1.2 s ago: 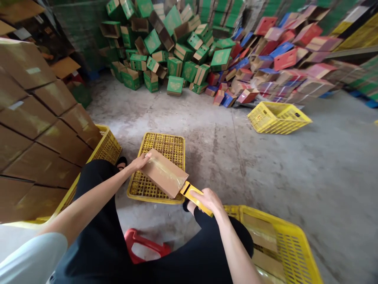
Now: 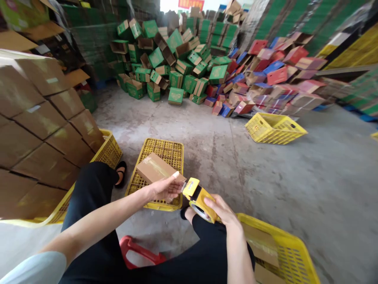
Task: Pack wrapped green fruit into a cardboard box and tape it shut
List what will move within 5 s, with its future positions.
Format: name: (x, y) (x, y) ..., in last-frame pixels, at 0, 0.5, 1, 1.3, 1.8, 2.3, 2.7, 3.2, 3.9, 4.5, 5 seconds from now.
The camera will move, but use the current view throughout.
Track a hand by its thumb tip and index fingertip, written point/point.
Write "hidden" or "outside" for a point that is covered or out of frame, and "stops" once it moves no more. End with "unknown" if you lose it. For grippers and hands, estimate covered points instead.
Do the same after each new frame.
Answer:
small brown cardboard box: (158, 174) (158, 174) (158, 174) (158, 174) (158, 174) (158, 174) (158, 174) (158, 174) (161, 182) (163, 182) (165, 183)
yellow tape dispenser: (200, 200) (186, 196) (168, 176) (163, 164) (159, 161) (156, 160) (156, 161) (159, 164) (158, 168) (161, 170) (164, 174)
left hand: (179, 173)/(183, 184) (174, 180)/(170, 182) unknown
right hand: (203, 197)/(198, 201) (188, 191)/(189, 194) (166, 168)/(171, 176) (162, 158)/(168, 168) (155, 156)/(162, 166) (153, 155)/(160, 165) (152, 155)/(160, 166) (156, 159)/(163, 169) (155, 162)/(161, 170) (155, 164)/(161, 173) (160, 168)/(166, 177)

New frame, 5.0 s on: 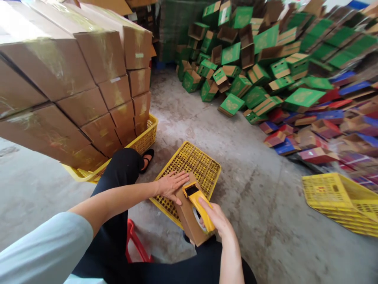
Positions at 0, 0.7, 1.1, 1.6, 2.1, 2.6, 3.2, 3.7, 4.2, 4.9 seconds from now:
small brown cardboard box: (191, 210) (191, 209) (191, 210) (190, 209) (189, 209) (188, 208) (188, 207) (189, 208) (188, 203) (186, 191)
yellow tape dispenser: (199, 207) (202, 210) (204, 216) (203, 217) (207, 225) (210, 230) (209, 233) (215, 246) (211, 240) (205, 228)
left hand: (181, 205)/(189, 179) (180, 209)/(192, 185) (180, 209)/(193, 187) (179, 212)/(194, 191) (180, 216)/(195, 196) (182, 219)/(198, 200) (184, 225)/(199, 206) (185, 223)/(200, 208) (184, 219)/(198, 209) (182, 212)/(196, 197)
right hand: (198, 198)/(199, 210) (201, 201)/(200, 214) (202, 205)/(203, 218) (203, 208)/(202, 220) (207, 215)/(206, 227) (209, 224)/(209, 235) (209, 223)/(209, 236) (214, 239)/(216, 251) (210, 227)/(208, 242) (205, 219)/(203, 231)

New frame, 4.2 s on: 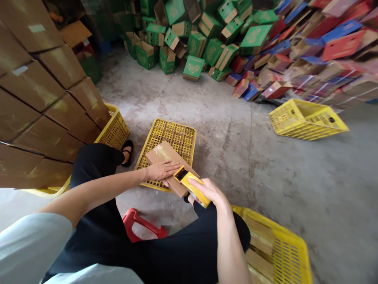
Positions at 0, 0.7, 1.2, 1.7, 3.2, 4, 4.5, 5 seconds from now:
small brown cardboard box: (172, 169) (167, 160) (168, 160) (168, 161) (169, 162) (170, 162) (174, 175) (150, 166)
yellow tape dispenser: (193, 186) (186, 180) (191, 189) (193, 191) (200, 206) (196, 200) (209, 199) (199, 188)
left hand: (170, 182)/(180, 169) (166, 178)/(176, 160) (168, 181)/(178, 164) (173, 186)/(182, 169) (176, 191)/(186, 175) (154, 141)/(154, 141) (154, 153)/(158, 158) (162, 155)/(172, 133)
right hand: (188, 177)/(191, 189) (183, 173)/(186, 183) (189, 182)/(191, 192) (191, 184)/(193, 195) (198, 198)/(199, 207) (195, 192)/(195, 201) (204, 185)/(210, 200) unknown

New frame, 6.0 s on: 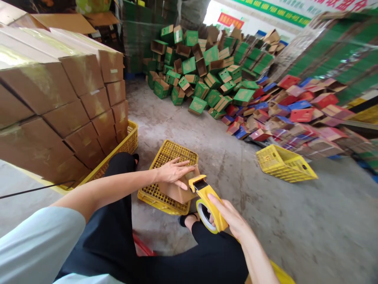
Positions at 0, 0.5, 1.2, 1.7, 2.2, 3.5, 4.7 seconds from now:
small brown cardboard box: (179, 185) (178, 181) (178, 175) (179, 178) (178, 174) (183, 193) (172, 192)
yellow tape dispenser: (209, 204) (204, 202) (208, 205) (208, 206) (212, 212) (208, 210) (174, 180)
left hand: (187, 187)/(195, 168) (182, 188)/(195, 174) (175, 185)/(190, 168) (179, 192)/(194, 176) (173, 184)/(188, 171) (182, 166)/(180, 170) (161, 183)/(165, 164)
right hand: (207, 194)/(207, 212) (203, 191)/(202, 206) (208, 195)/(209, 211) (208, 196)/(209, 212) (210, 199)/(208, 213) (207, 200)/(207, 213) (170, 172)/(172, 181)

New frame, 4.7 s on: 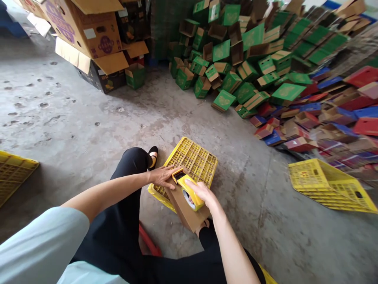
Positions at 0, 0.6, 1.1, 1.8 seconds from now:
yellow tape dispenser: (189, 190) (193, 198) (193, 198) (196, 206)
left hand: (174, 190)/(181, 168) (174, 197)/(184, 177) (174, 197)/(185, 177) (174, 209)/(187, 183)
right hand: (185, 180)/(187, 190) (190, 188)/(192, 200) (191, 189)/(193, 201) (194, 197)/(197, 209)

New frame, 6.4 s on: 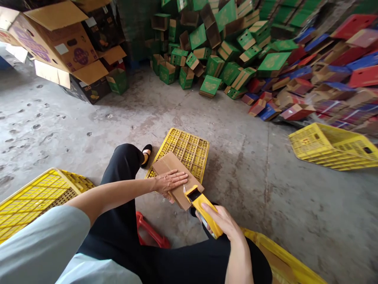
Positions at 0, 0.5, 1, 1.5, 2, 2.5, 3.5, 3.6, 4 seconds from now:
yellow tape dispenser: (204, 211) (205, 212) (209, 216) (210, 219) (213, 224) (217, 229) (216, 221) stops
left hand: (175, 203)/(187, 181) (176, 208)/(190, 188) (177, 211)/(192, 190) (178, 210)/(194, 194) (180, 218)/(197, 200) (181, 218)/(198, 200) (167, 158)/(164, 164) (167, 159)/(165, 164) (168, 162)/(169, 163)
right hand: (201, 204)/(205, 215) (202, 206)/(205, 215) (207, 208)/(209, 218) (209, 212)/(211, 223) (211, 215)/(214, 226) (216, 220)/(217, 232) (210, 214)/(215, 223) (209, 213)/(213, 222) (213, 213)/(217, 220)

